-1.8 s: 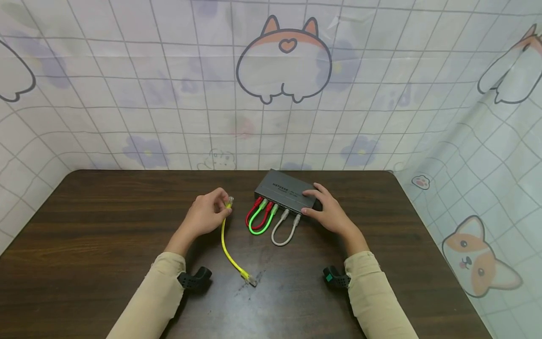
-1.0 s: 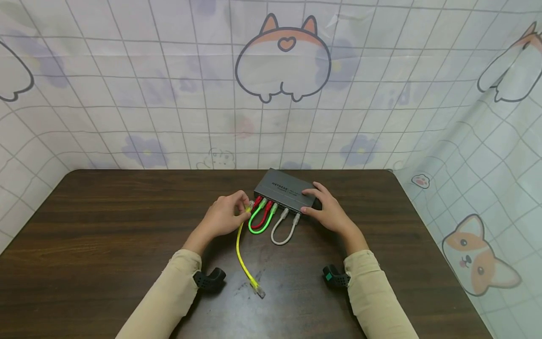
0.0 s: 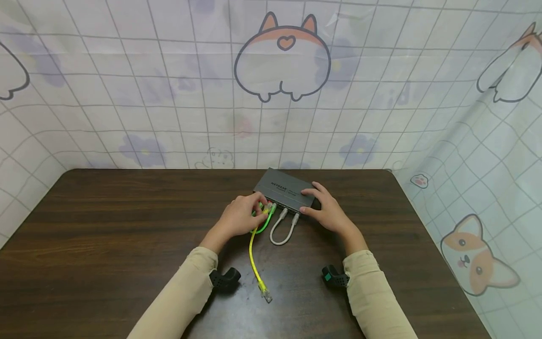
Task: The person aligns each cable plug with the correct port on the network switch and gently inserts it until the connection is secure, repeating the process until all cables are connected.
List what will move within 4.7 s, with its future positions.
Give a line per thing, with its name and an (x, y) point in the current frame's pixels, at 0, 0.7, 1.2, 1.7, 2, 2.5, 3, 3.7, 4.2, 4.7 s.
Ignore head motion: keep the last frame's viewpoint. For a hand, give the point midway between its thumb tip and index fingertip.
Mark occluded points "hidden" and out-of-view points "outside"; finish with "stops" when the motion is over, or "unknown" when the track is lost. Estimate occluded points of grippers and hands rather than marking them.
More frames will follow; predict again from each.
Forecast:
yellow ethernet cable: (252, 254) (257, 255) (258, 255) (260, 255) (261, 254) (260, 253) (261, 252) (269, 254) stops
left hand: (267, 209) (273, 211) (275, 213) (277, 213) (277, 212) (279, 211) (279, 211) (280, 208) (277, 212) (273, 222)

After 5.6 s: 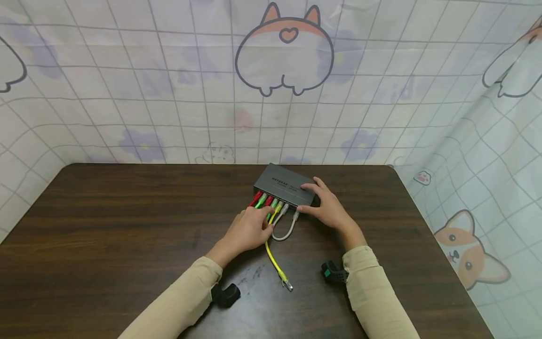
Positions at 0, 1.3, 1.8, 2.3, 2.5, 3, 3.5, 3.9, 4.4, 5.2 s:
yellow ethernet cable: (268, 250) (269, 249) (268, 250) (269, 250) (269, 249) (268, 248) (270, 250) (270, 247) (276, 233) (266, 233)
left hand: (273, 216) (275, 216) (274, 215) (275, 218) (277, 225) (280, 254) (282, 273) (286, 272) (291, 238) (284, 206)

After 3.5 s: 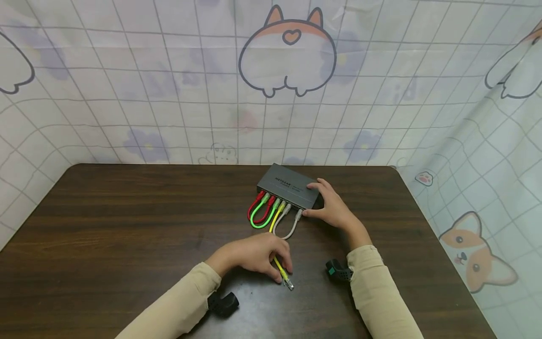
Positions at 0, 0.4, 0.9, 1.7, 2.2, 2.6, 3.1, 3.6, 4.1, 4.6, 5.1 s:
yellow ethernet cable: (273, 250) (272, 247) (279, 232) (269, 232) (267, 233) (270, 234) (272, 235) (278, 237) stops
left hand: (285, 273) (288, 272) (293, 237) (286, 206) (284, 204) (287, 207) (291, 211) stops

